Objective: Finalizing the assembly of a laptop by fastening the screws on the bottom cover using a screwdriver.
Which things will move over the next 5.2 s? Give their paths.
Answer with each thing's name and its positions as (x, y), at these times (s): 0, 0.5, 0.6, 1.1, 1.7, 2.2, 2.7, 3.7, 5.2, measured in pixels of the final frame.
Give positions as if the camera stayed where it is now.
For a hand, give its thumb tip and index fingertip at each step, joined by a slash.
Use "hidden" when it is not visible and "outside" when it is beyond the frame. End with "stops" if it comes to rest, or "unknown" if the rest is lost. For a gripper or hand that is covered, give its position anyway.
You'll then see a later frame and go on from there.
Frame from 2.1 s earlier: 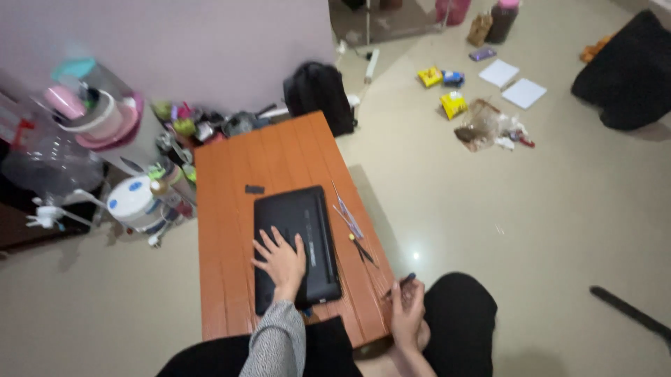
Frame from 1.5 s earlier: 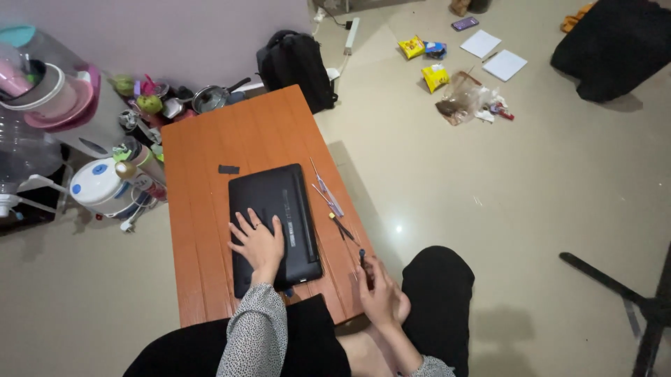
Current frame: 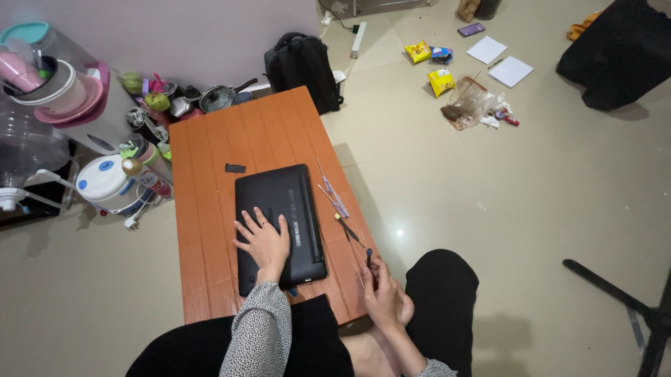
black laptop: (279, 228) (279, 228) (279, 228) (279, 228) (279, 228) (278, 229) (280, 229) (260, 249) (263, 240)
black-handled screwdriver with blue cap: (371, 265) (371, 264) (371, 264) (371, 263) (368, 265) (362, 266) (336, 286) (330, 290) (330, 289)
left hand: (281, 219)/(255, 211) (282, 218)/(255, 210) (282, 218)/(255, 210) (283, 218)/(255, 210) (288, 216)/(267, 203) (297, 196)/(287, 179) (297, 194)/(270, 168) (234, 225)/(193, 258) (260, 224)/(239, 208)
right hand: (365, 271)/(369, 260) (365, 270)/(368, 261) (365, 270)/(368, 261) (366, 270)/(369, 260) (364, 274)/(367, 262) (360, 277)/(363, 267) (338, 293)/(335, 285) stops

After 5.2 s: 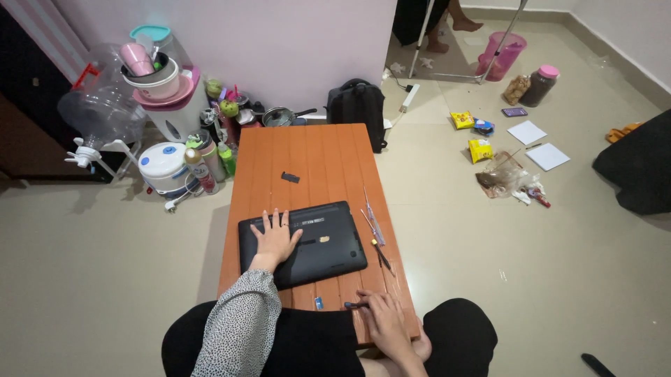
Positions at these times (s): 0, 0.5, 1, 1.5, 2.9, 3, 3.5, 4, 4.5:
black-handled screwdriver with blue cap: (358, 305) (358, 305) (359, 303) (357, 303) (355, 297) (355, 299) (357, 298) (349, 298) (346, 291)
left hand: (300, 230)/(284, 212) (299, 230)/(284, 211) (300, 231)/(284, 212) (318, 288)/(309, 227) (307, 278)/(314, 229) (305, 280)/(315, 230) (307, 276)/(317, 231) (314, 286)/(320, 254) (314, 286)/(323, 248)
right hand: (363, 309)/(359, 304) (363, 308)/(359, 304) (363, 309)/(359, 304) (362, 307)/(359, 304) (363, 305)/(360, 291) (361, 304)/(359, 294) (363, 303)/(360, 292) (359, 304)/(356, 288) (352, 300)/(352, 287)

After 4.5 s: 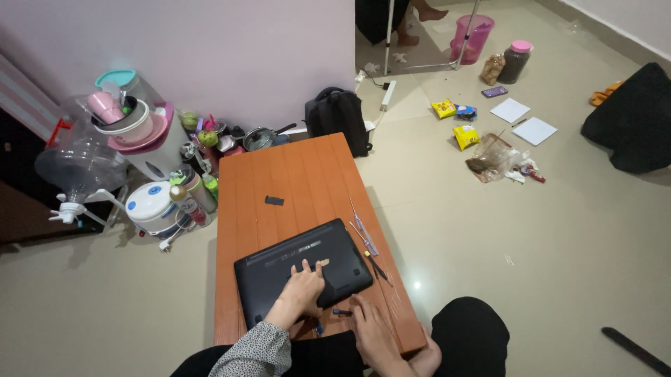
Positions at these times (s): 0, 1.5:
left hand: (313, 312)/(316, 270) (320, 260)/(303, 242)

